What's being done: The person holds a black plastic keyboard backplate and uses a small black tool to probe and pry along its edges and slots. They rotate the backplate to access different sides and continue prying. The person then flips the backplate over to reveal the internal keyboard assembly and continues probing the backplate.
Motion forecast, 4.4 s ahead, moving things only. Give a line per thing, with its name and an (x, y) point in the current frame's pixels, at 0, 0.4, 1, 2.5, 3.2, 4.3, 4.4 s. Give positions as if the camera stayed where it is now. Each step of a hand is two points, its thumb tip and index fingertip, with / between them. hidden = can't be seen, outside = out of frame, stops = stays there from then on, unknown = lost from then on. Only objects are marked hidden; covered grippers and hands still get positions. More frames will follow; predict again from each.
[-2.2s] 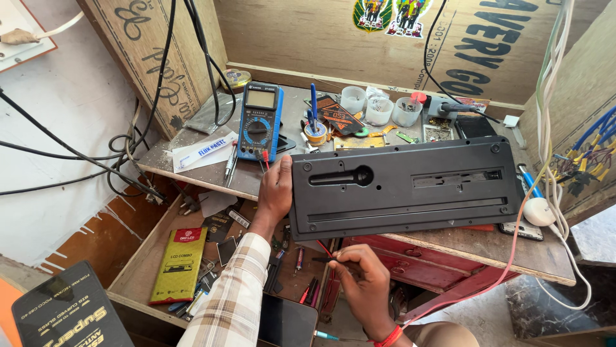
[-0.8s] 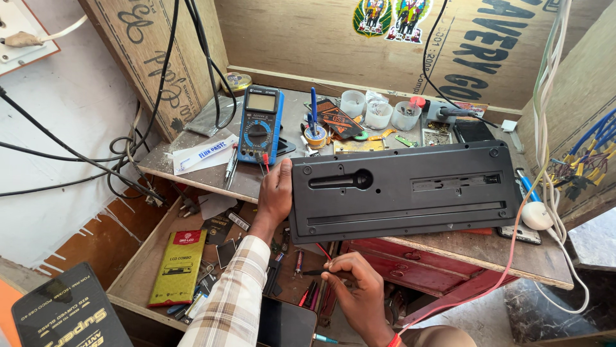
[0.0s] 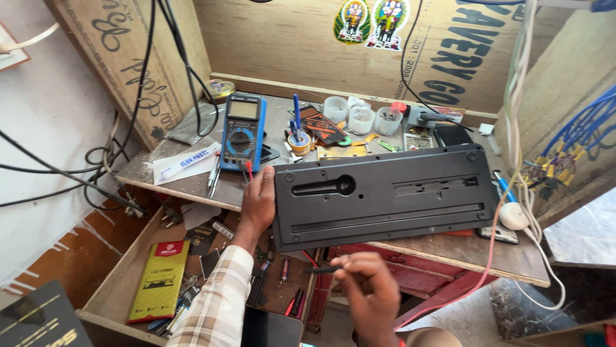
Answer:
small black screwdriver tool: (323, 270) (434, 192) hidden hidden hidden hidden hidden
toy keyboard body with keys and circuit boards: hidden hidden hidden hidden (388, 229) (448, 212) (448, 212)
left hand: (268, 167)/(278, 178) (269, 165)/(280, 180) (270, 165)/(281, 184) (268, 156)/(287, 159) (266, 155)/(288, 158) (289, 159)/(289, 163) (290, 161)/(289, 163)
right hand: (338, 272)/(347, 267) (451, 191)/(445, 182) (399, 244)/(395, 153) (396, 229)/(371, 150) (389, 220)/(371, 146) (400, 222)/(371, 146) (400, 222)/(369, 145)

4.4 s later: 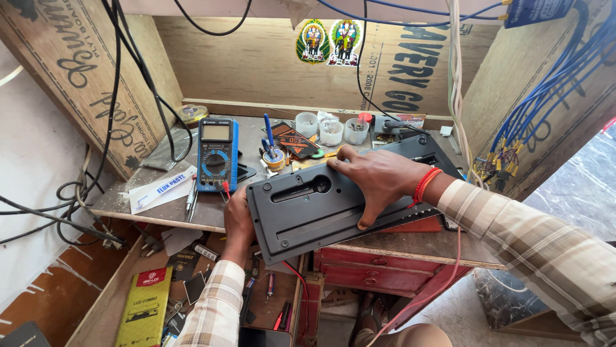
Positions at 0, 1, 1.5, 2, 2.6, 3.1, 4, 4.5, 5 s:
black plastic keyboard backplate: (350, 200) (316, 261) (342, 290) (351, 273) (374, 253) (376, 257) (372, 248) (324, 251) (183, 281)
left hand: (261, 179)/(262, 181) (199, 245)/(253, 248) (279, 287)/(309, 282) (299, 308)/(325, 290) (312, 313)/(332, 308) (329, 329)/(334, 320) (295, 311)/(320, 302) (252, 297)/(275, 273) (176, 291)/(194, 266)
right hand: (366, 225)/(333, 157) (359, 280)/(282, 213) (404, 313)/(299, 256) (429, 303)/(434, 270) (428, 324)/(418, 300) (432, 323)/(422, 300) (423, 328)/(415, 301) (373, 327)/(367, 291) (255, 342)/(259, 322)

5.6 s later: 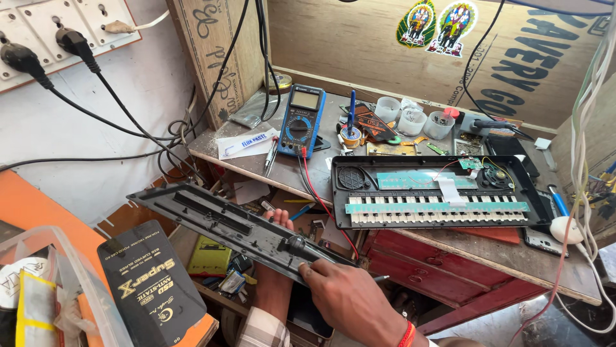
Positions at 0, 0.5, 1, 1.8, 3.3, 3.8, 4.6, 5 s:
black plastic keyboard backplate: (245, 231) (232, 239) (242, 213) (318, 185) (371, 188) (297, 192) (337, 169) (395, 188)
black Super X screen protector pack: (150, 283) (150, 283) (168, 267) (228, 290) stops
left hand: (255, 228)/(271, 209) (264, 222)/(281, 206) (276, 224)/(288, 217) (287, 231)/(298, 222) (315, 251)/(332, 252) (303, 236)/(327, 229) (305, 251)/(310, 233) (320, 255)/(327, 249)
right hand: (314, 287)/(302, 266) (313, 294)/(300, 269) (326, 281)/(314, 257) (364, 252)/(358, 238) (412, 246)/(404, 228) (363, 263)/(357, 235) (395, 249)/(395, 233) (450, 286)/(452, 261)

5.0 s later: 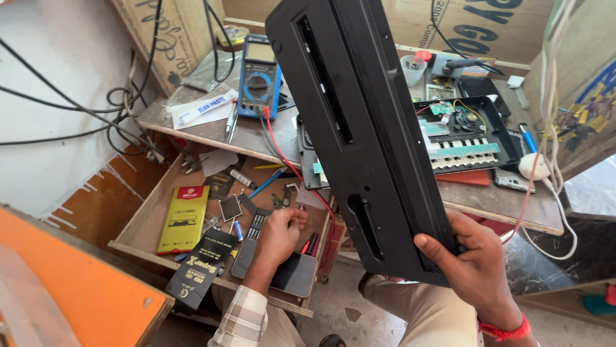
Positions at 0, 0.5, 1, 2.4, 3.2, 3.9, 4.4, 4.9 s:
black plastic keyboard backplate: (361, 145) (389, 149) (411, 149) (377, 157) (386, 167) (388, 163) (383, 162) (376, 163)
small black screwdriver tool: hidden hidden hidden (549, 251) (383, 256) (379, 253) (376, 249) (388, 259)
left hand: (296, 221)/(303, 214) (301, 214)/(311, 212) (346, 243)/(356, 225) (335, 227)/(351, 206) (349, 246)/(367, 223) (350, 244)/(366, 222) (347, 241)/(363, 221) (339, 234)/(356, 215)
right hand: (419, 237)/(421, 213) (436, 242)/(433, 221) (448, 236)/(432, 210) (571, 260)/(592, 249) (422, 274)/(428, 281) (406, 288)/(412, 284) (402, 293)/(401, 284) (396, 267)/(390, 250)

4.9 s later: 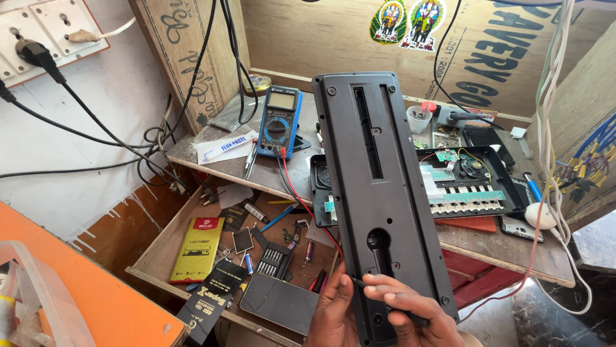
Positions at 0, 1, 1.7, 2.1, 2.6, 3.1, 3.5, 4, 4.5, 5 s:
black plastic keyboard backplate: (380, 204) (308, 162) (236, 218) (231, 213) (307, 175) (337, 175) (337, 178) (339, 182) stops
small black screwdriver tool: (390, 303) hidden hidden hidden hidden hidden hidden (353, 236) (331, 247) (323, 251)
left hand: (342, 274)/(360, 256) (301, 229)/(320, 221) (275, 225)/(288, 217) (275, 224)/(287, 216) (283, 244)/(300, 225) (308, 250)/(307, 233) (297, 244)/(306, 233) (298, 246)/(308, 233) (301, 250)/(310, 237) (306, 250)/(313, 238)
right hand: (398, 312)/(392, 294) (368, 253)/(372, 235) (329, 265)/(332, 250) (328, 268)/(331, 252) (356, 241)/(356, 226) (379, 238)/(372, 226) (395, 229)/(384, 223) (383, 239)/(391, 234) (350, 248)/(353, 245) (337, 258)/(342, 254)

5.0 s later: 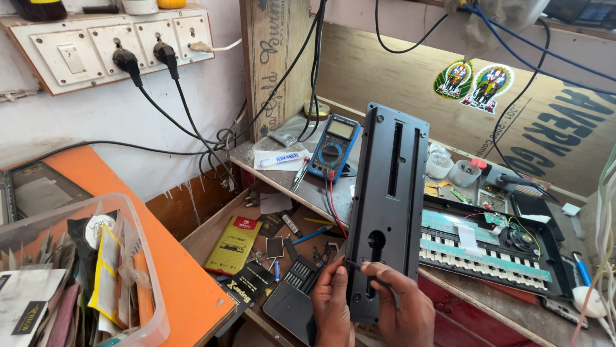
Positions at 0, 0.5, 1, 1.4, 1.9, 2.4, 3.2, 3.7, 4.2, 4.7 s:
black plastic keyboard backplate: (388, 212) (383, 211) (382, 212) (383, 212) (384, 214) (376, 214) (374, 214) (317, 232) (282, 247) (281, 258)
small black screwdriver tool: (364, 269) (372, 263) (366, 264) (365, 264) (360, 265) (351, 266) (477, 292) (421, 312) (370, 331) (369, 330)
left hand: (340, 267)/(348, 258) (338, 267)/(345, 258) (336, 267)/(345, 258) (336, 265)/(345, 258) (337, 268)/(344, 260) (331, 268)/(338, 260) (325, 266)/(335, 259) (313, 291)/(312, 285) (293, 296)/(286, 295) (304, 303)/(299, 298)
right hand: (375, 280)/(382, 276) (375, 271)/(386, 258) (376, 269)/(382, 259) (383, 268)/(385, 262) (375, 273)/(375, 272) (370, 274)/(366, 274) (465, 289)/(462, 282) (396, 288)/(393, 275) (363, 277)/(359, 275) (368, 279)/(367, 278)

